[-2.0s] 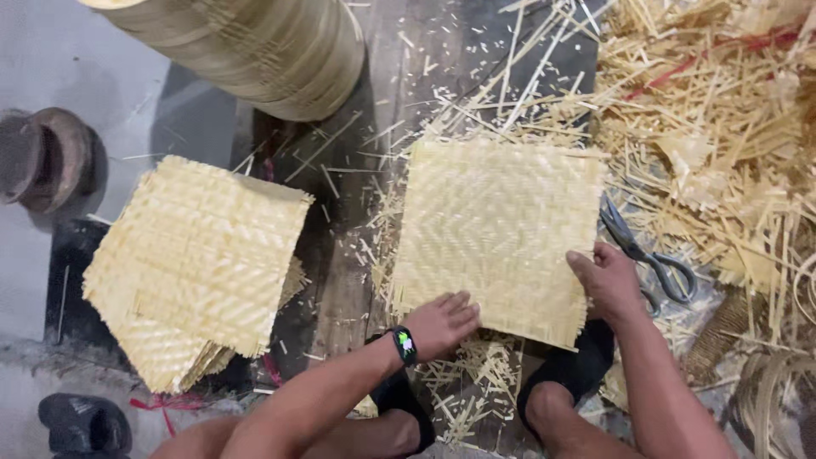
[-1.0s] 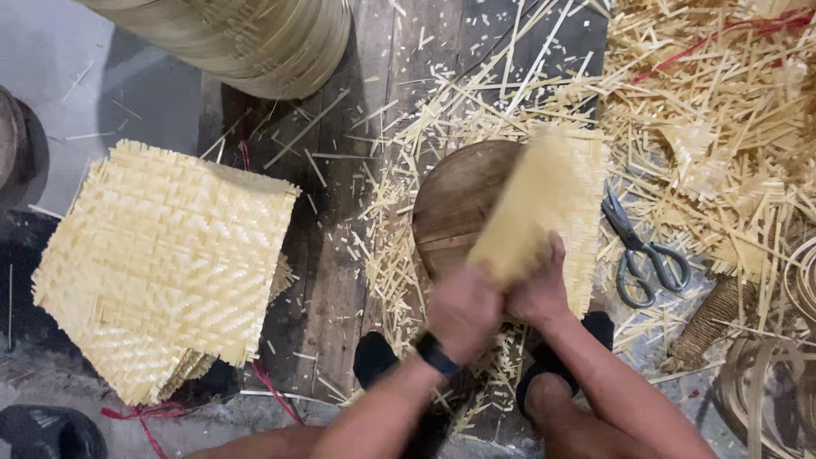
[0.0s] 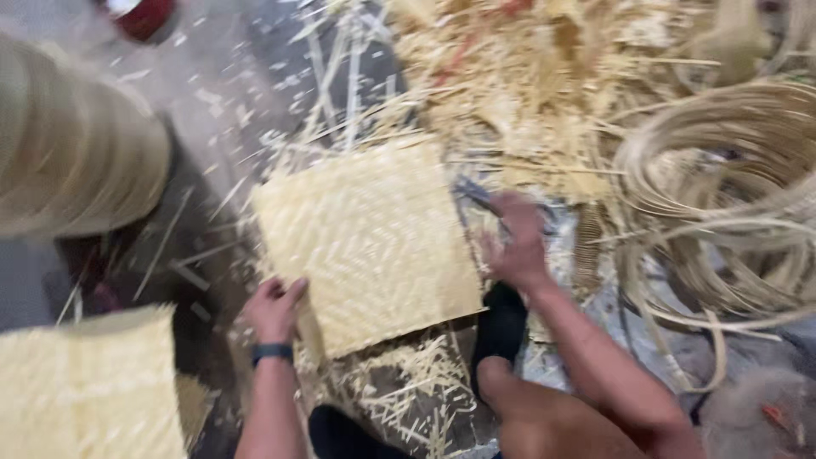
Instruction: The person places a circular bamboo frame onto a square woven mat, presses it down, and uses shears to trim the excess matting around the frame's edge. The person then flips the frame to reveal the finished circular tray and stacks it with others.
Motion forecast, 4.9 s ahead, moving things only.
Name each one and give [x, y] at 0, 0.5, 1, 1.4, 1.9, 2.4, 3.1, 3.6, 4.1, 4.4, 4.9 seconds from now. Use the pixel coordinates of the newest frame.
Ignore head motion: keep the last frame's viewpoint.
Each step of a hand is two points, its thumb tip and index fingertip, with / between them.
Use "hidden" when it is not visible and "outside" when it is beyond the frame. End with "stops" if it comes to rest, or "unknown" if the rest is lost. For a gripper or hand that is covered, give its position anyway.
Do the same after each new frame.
square woven bamboo mat: [370, 249] [374, 236] [380, 239] [390, 229] stops
thin circular bamboo hoop: hidden hidden hidden hidden outside [562, 187] [480, 173] [476, 306] [473, 305] [462, 287] [479, 348]
left hand: [301, 282]/[283, 282] [292, 274]/[273, 275] [294, 268]/[268, 267] [293, 272]/[252, 267] [377, 216]/[361, 195] [357, 202]/[386, 225] [475, 331]/[441, 303] [315, 260]/[340, 282] [320, 274]/[348, 298] [313, 268]/[327, 301] [360, 278]/[398, 313]
right hand: [484, 231]/[497, 199] [735, 214]/[730, 207] [760, 204]/[758, 183] [806, 215]/[787, 193] outside [766, 49]/[692, 101] [659, 87]/[597, 118] [564, 159]/[529, 187] [525, 174]/[558, 202] [537, 175]/[568, 199] [403, 333]/[412, 276]

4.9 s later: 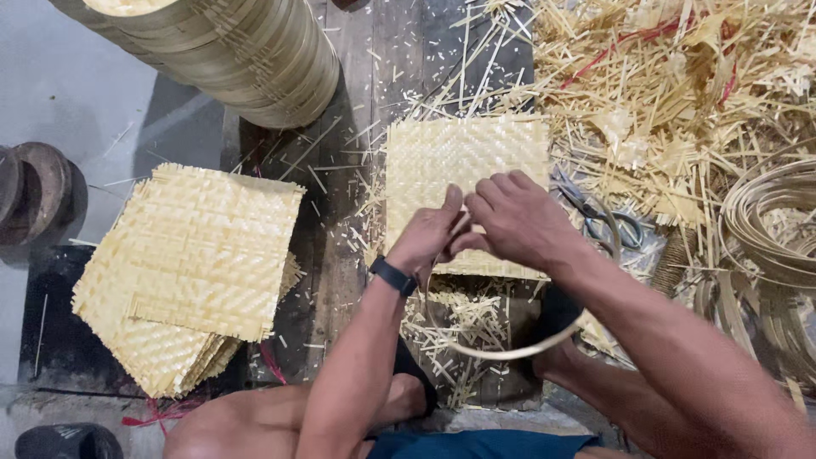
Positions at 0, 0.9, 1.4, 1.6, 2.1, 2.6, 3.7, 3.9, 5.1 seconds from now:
square woven bamboo mat: [468, 191] [468, 191] [468, 191] [468, 191] [468, 191] [468, 191] [468, 191] [457, 178] [458, 207]
thin circular bamboo hoop: [520, 274] [488, 148] [492, 235] [468, 182] [459, 203] [457, 203] [458, 209] [461, 203] [457, 217]
left hand: [449, 187]/[463, 233] [357, 165]/[383, 185] [390, 163]/[382, 192] [361, 167]/[380, 169] [387, 206]/[382, 201] [390, 210]/[384, 207] [394, 204]/[384, 196] [433, 155]/[426, 140] [449, 147]/[428, 168]
right hand: [464, 245]/[485, 203] [627, 133]/[580, 151] [586, 156]/[578, 188] [576, 166]/[561, 173] [528, 193]/[529, 173] [523, 196]/[530, 190] [516, 204]/[524, 193] [438, 257]/[441, 218] [489, 146]/[491, 170]

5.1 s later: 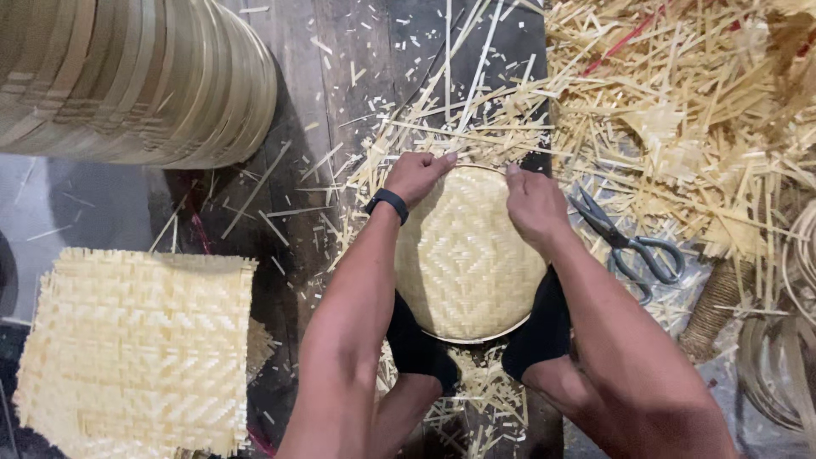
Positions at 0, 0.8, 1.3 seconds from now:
square woven bamboo mat: [468, 252] [465, 252] [501, 191]
thin circular bamboo hoop: [468, 252] [465, 252] [501, 191]
left hand: [453, 161]/[427, 187] [389, 188]/[389, 194] [390, 184]/[382, 181]
right hand: [510, 169]/[512, 195] [536, 176]/[539, 176] [703, 218]/[711, 210]

